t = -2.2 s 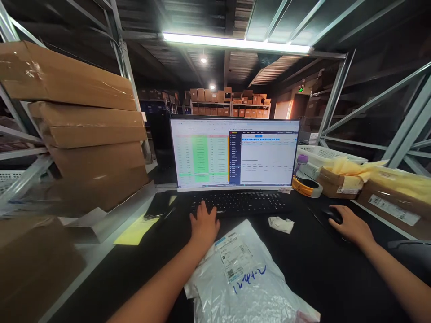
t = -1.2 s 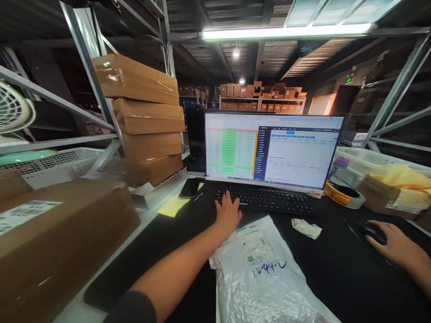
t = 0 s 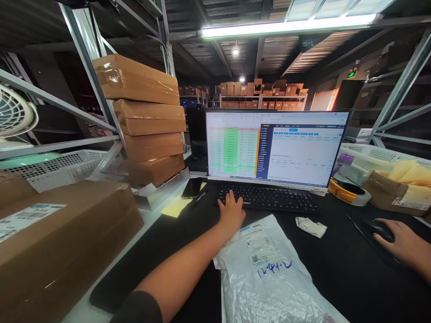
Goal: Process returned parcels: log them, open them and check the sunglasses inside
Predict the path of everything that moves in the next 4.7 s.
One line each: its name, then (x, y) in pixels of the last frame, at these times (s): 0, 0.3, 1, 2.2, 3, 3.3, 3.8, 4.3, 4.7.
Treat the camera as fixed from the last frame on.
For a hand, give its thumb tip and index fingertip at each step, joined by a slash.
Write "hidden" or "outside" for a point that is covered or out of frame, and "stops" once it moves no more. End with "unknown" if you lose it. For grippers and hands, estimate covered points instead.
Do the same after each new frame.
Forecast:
left hand: (242, 211)/(241, 201) (241, 210)/(241, 201) (241, 209)/(240, 199) (241, 211)/(241, 200) (241, 210)/(235, 195) (241, 210)/(234, 193) (241, 211)/(237, 201) stops
right hand: (375, 232)/(373, 222) (376, 231)/(375, 221) (376, 231)/(374, 220) (373, 233)/(369, 222) (374, 232)/(372, 221) (375, 232)/(372, 220) (374, 231)/(372, 219) (385, 232)/(385, 222) (376, 230)/(378, 221)

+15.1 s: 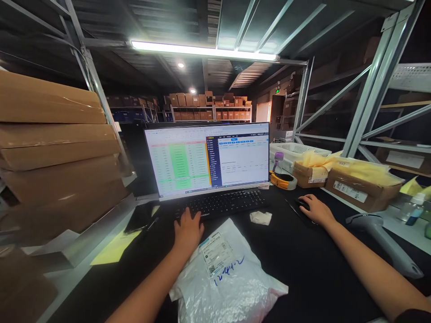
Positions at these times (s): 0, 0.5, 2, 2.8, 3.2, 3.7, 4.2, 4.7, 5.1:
left hand: (199, 224)/(198, 213) (198, 223)/(198, 213) (199, 224)/(198, 214) (192, 217)/(189, 220) (184, 257)/(178, 263) (178, 261)/(180, 262) (179, 261)/(182, 258) (179, 261)/(182, 260) (178, 264)/(183, 262)

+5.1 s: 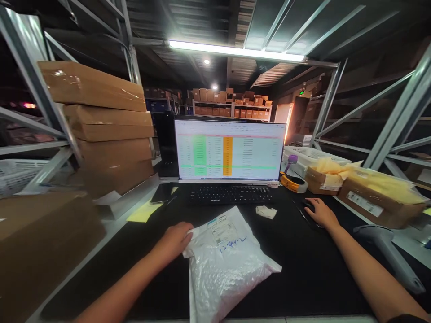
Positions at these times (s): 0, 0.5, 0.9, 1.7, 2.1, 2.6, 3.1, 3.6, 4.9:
left hand: (190, 233)/(194, 234) (190, 234)/(193, 236) (191, 234)/(193, 235) (191, 221)/(190, 220) (212, 207)/(206, 198) (209, 206)/(203, 197) (209, 207)/(203, 198) (209, 207)/(203, 198) (211, 204)/(199, 193)

